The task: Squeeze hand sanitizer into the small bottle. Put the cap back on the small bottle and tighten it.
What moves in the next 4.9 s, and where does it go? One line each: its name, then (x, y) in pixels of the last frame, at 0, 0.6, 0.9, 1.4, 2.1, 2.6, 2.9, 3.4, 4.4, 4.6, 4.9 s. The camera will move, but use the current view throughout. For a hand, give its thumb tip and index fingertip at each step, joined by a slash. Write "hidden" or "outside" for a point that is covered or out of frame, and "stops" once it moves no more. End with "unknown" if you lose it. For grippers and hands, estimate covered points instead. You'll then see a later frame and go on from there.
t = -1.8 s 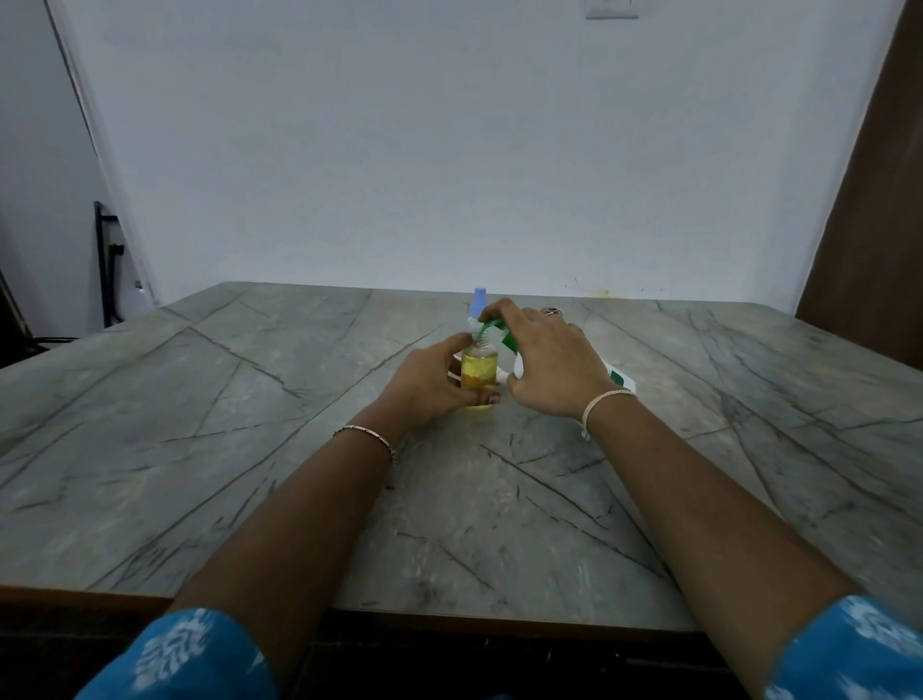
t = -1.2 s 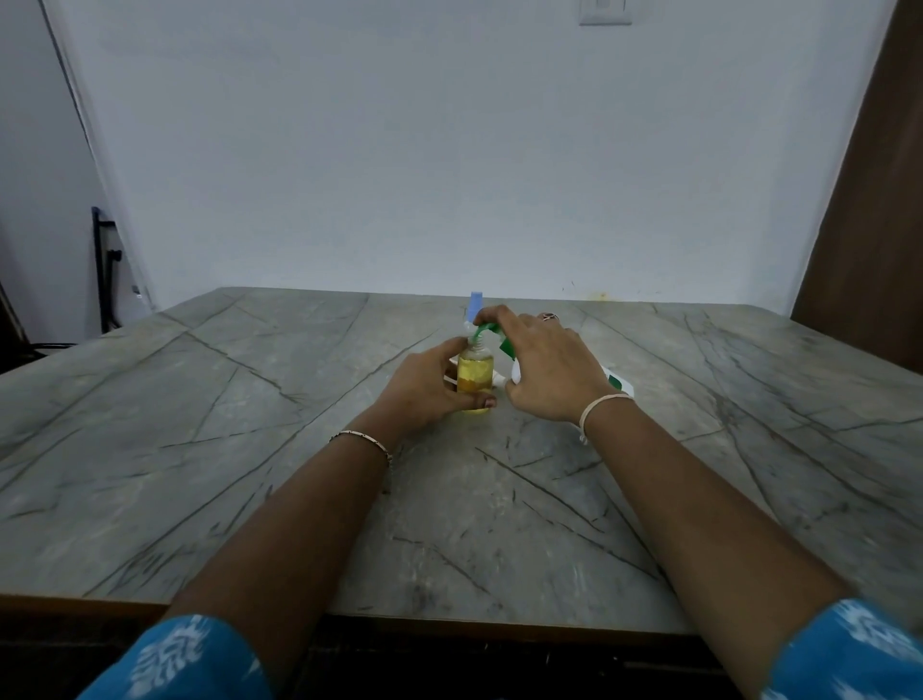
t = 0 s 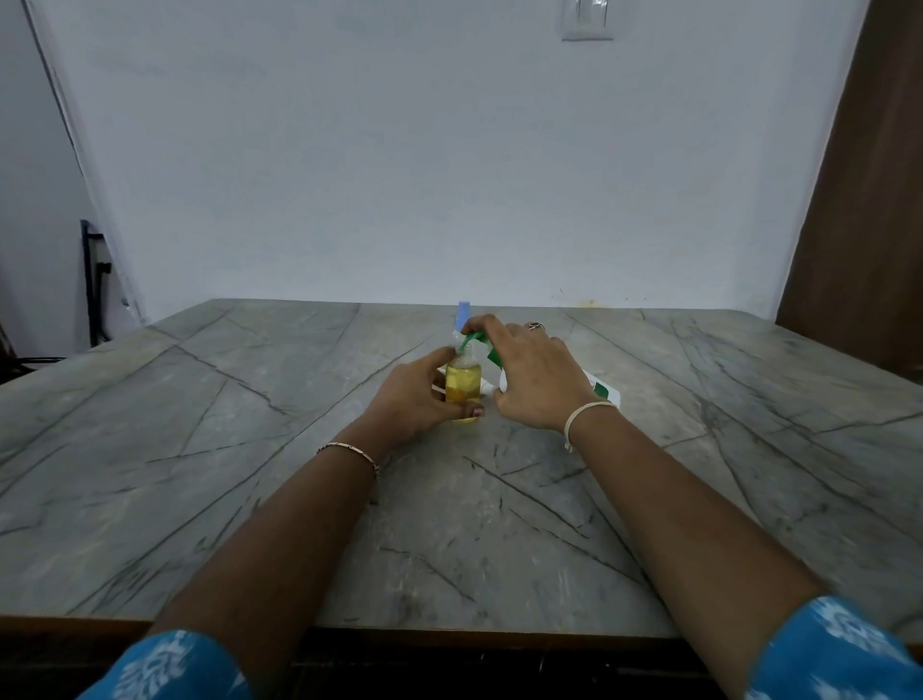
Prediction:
white sanitizer bottle with green pump: (552, 381) (551, 381) (552, 381) (552, 380) (549, 380) (557, 378) (554, 380) (561, 362) (562, 351) stops
small bottle of yellow liquid: (463, 388) (462, 387) (464, 387) (463, 386) (463, 386) (464, 385) (463, 385) (462, 386) (455, 384) (443, 382) (419, 379)
left hand: (485, 409)/(455, 345) (484, 409)/(456, 347) (486, 409)/(459, 349) (486, 409)/(457, 348) (483, 409)/(457, 347) (486, 408)/(457, 347) (486, 407)/(461, 347) (486, 408)/(466, 350) (477, 407)/(453, 347) (465, 406)/(441, 347) (443, 401)/(416, 343)
right hand: (489, 390)/(472, 324) (488, 389)/(473, 325) (491, 389)/(472, 327) (493, 387)/(473, 324) (490, 385)/(473, 322) (497, 385)/(493, 304) (508, 367)/(507, 310) (536, 321)/(553, 285) (485, 331)/(492, 283) (480, 359)/(481, 315) (463, 380)/(478, 348)

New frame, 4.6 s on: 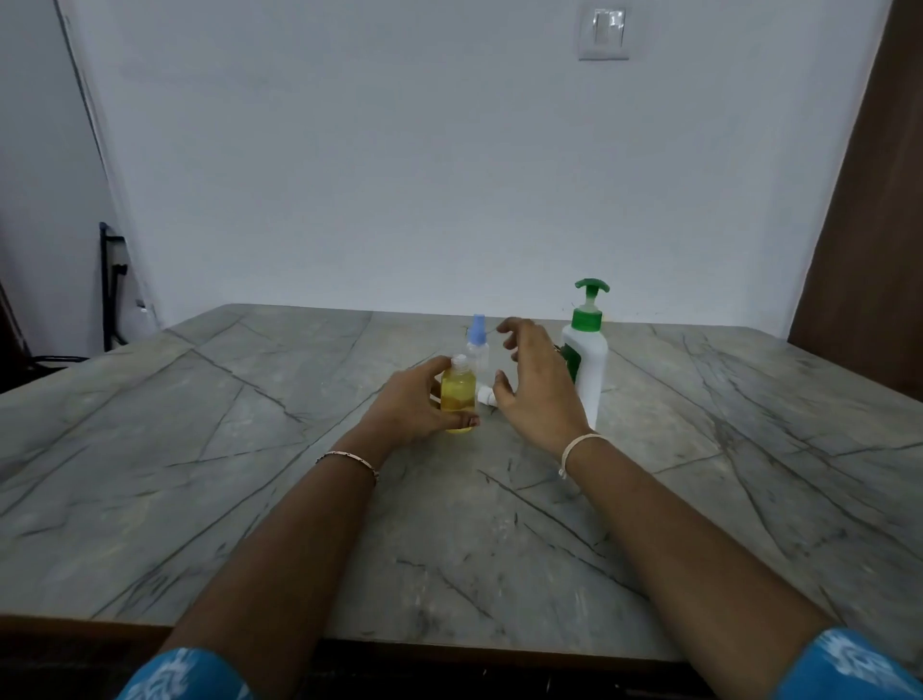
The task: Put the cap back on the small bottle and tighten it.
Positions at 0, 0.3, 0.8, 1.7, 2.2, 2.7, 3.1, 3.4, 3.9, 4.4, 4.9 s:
small bottle of yellow liquid: (459, 394) (435, 390) (436, 390) (468, 400) stops
white spray cap with tube: (487, 395) (487, 395) (481, 390) (530, 284) (535, 284) (486, 326) (470, 350) stops
left hand: (481, 418)/(457, 359) (459, 412)/(433, 354) (460, 412)/(432, 353) (487, 421)/(467, 363) (486, 422)/(469, 376) (488, 425)/(472, 378) (491, 403)/(475, 377) stops
right hand: (496, 372)/(499, 329) (479, 392)/(493, 361) (480, 392)/(491, 382) (518, 277)/(520, 297) (522, 276)/(528, 297) (477, 329)/(488, 341) (467, 349)/(461, 334) (470, 352)/(462, 342) (491, 320)/(470, 331) (469, 347)/(470, 337) (458, 358)/(471, 341)

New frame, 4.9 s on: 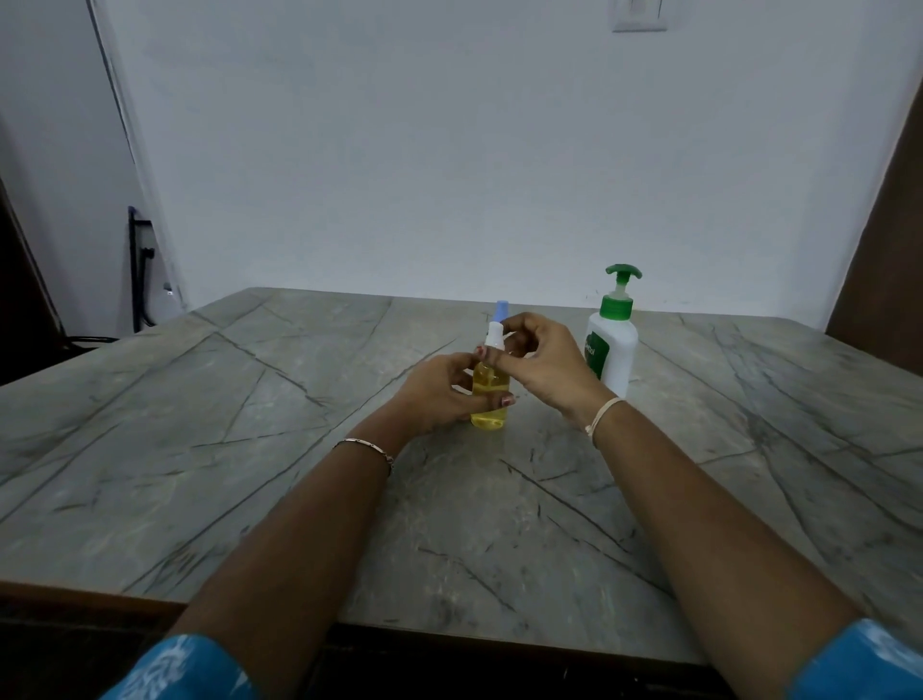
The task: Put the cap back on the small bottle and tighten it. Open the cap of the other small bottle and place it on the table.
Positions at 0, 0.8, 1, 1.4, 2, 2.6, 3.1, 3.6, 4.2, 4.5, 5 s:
small bottle of yellow liquid: (490, 393) (490, 392) (490, 392) (493, 394) (490, 392) (490, 390) (490, 388) (430, 370) (378, 357) stops
white spray cap with tube: (495, 341) (496, 342) (494, 342) (497, 343) (494, 341) (494, 338) (494, 336) (430, 325) (376, 315) stops
left hand: (511, 395)/(489, 365) (510, 395)/(492, 363) (511, 395)/(491, 365) (513, 398)/(498, 364) (514, 393)/(492, 364) (512, 393)/(491, 369) (513, 391)/(491, 369) (454, 366)/(424, 351) (403, 356)/(365, 341) (400, 352)/(365, 336) (409, 349)/(341, 316)
right hand: (480, 345)/(492, 327) (482, 349)/(494, 330) (485, 348)/(477, 331) (480, 352)/(488, 334) (485, 352)/(489, 330) (483, 348)/(493, 325) (483, 350)/(489, 327) (491, 347)/(489, 330) (491, 344)/(496, 322) (481, 345)/(520, 301) (476, 350)/(497, 338)

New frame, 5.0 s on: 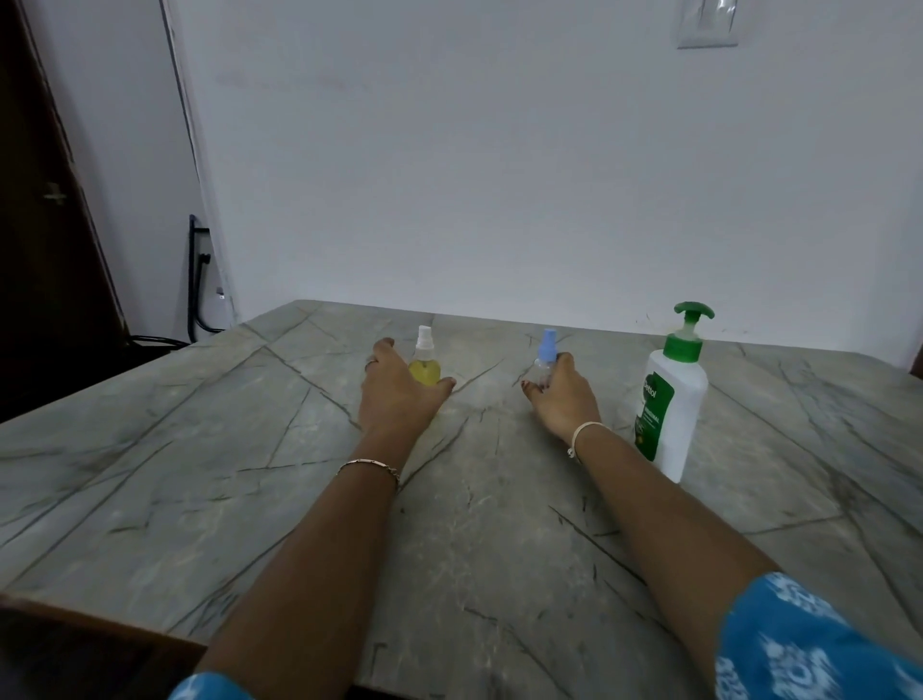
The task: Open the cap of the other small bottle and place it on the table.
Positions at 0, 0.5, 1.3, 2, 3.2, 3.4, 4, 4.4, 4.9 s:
small clear empty bottle: (541, 384) (532, 414) (538, 431) (535, 433) (534, 431) (535, 430) (521, 434) (458, 431) (393, 422)
blue spray cap with tube: (548, 346) (538, 365) (541, 386) (543, 382) (540, 376) (542, 375) (542, 345) (559, 337) (490, 410)
left hand: (456, 379)/(388, 340) (529, 388)/(498, 337) (565, 430)/(544, 398) (566, 428)/(550, 411) (567, 436)/(541, 430) (567, 435)/(544, 426) (563, 445)/(537, 430) (482, 443)/(477, 427) (420, 437)/(415, 420)
right hand: (524, 380)/(545, 368) (507, 410)/(527, 393) (574, 419)/(557, 390) (541, 393)/(535, 362) (535, 387)/(536, 369) (530, 390)/(538, 379) (544, 362)/(518, 347) (541, 346)/(534, 332) (475, 413)/(480, 401)

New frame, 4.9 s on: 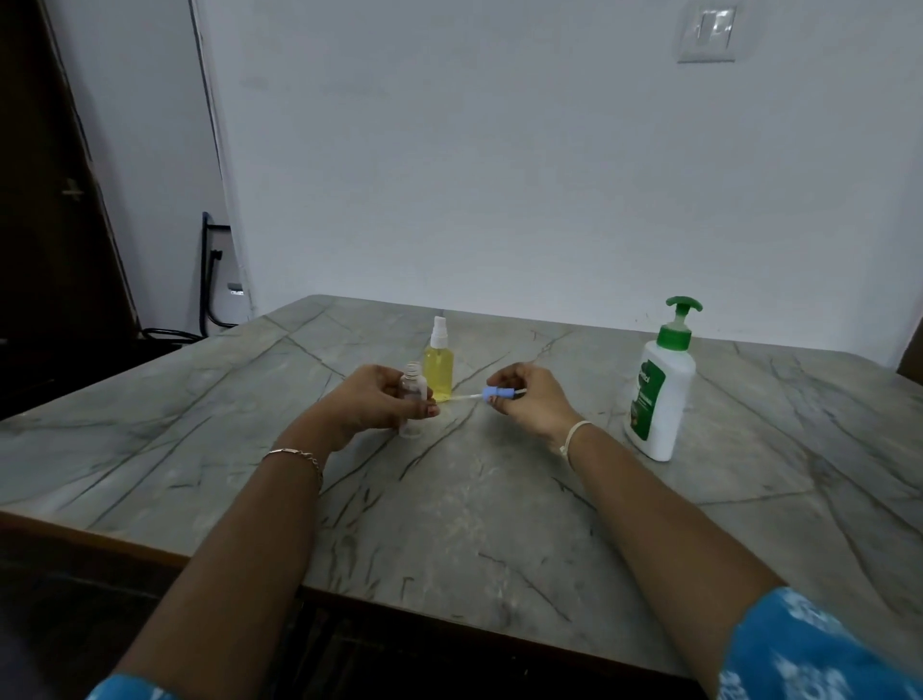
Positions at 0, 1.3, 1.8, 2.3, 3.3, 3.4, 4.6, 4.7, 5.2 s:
small clear empty bottle: (412, 401) (398, 401) (406, 403) (405, 403) (406, 401) (406, 401) (445, 409) (464, 413) (568, 410)
blue spray cap with tube: (499, 393) (464, 405) (466, 410) (467, 395) (478, 398) (473, 397) (481, 402) stops
left hand: (436, 415)/(430, 401) (413, 426)/(407, 394) (419, 426)/(413, 396) (417, 426)/(414, 396) (420, 422)/(414, 393) (421, 422)/(415, 392) (460, 429)/(453, 400) (478, 431)/(470, 399) (598, 432)/(569, 401)
right hand: (485, 397)/(489, 386) (452, 411)/(472, 389) (461, 420)/(473, 395) (469, 404)/(474, 389) (482, 397)/(489, 388) (474, 397)/(483, 389) (541, 356)/(540, 366) (555, 356)/(553, 365) (623, 362)/(632, 363)

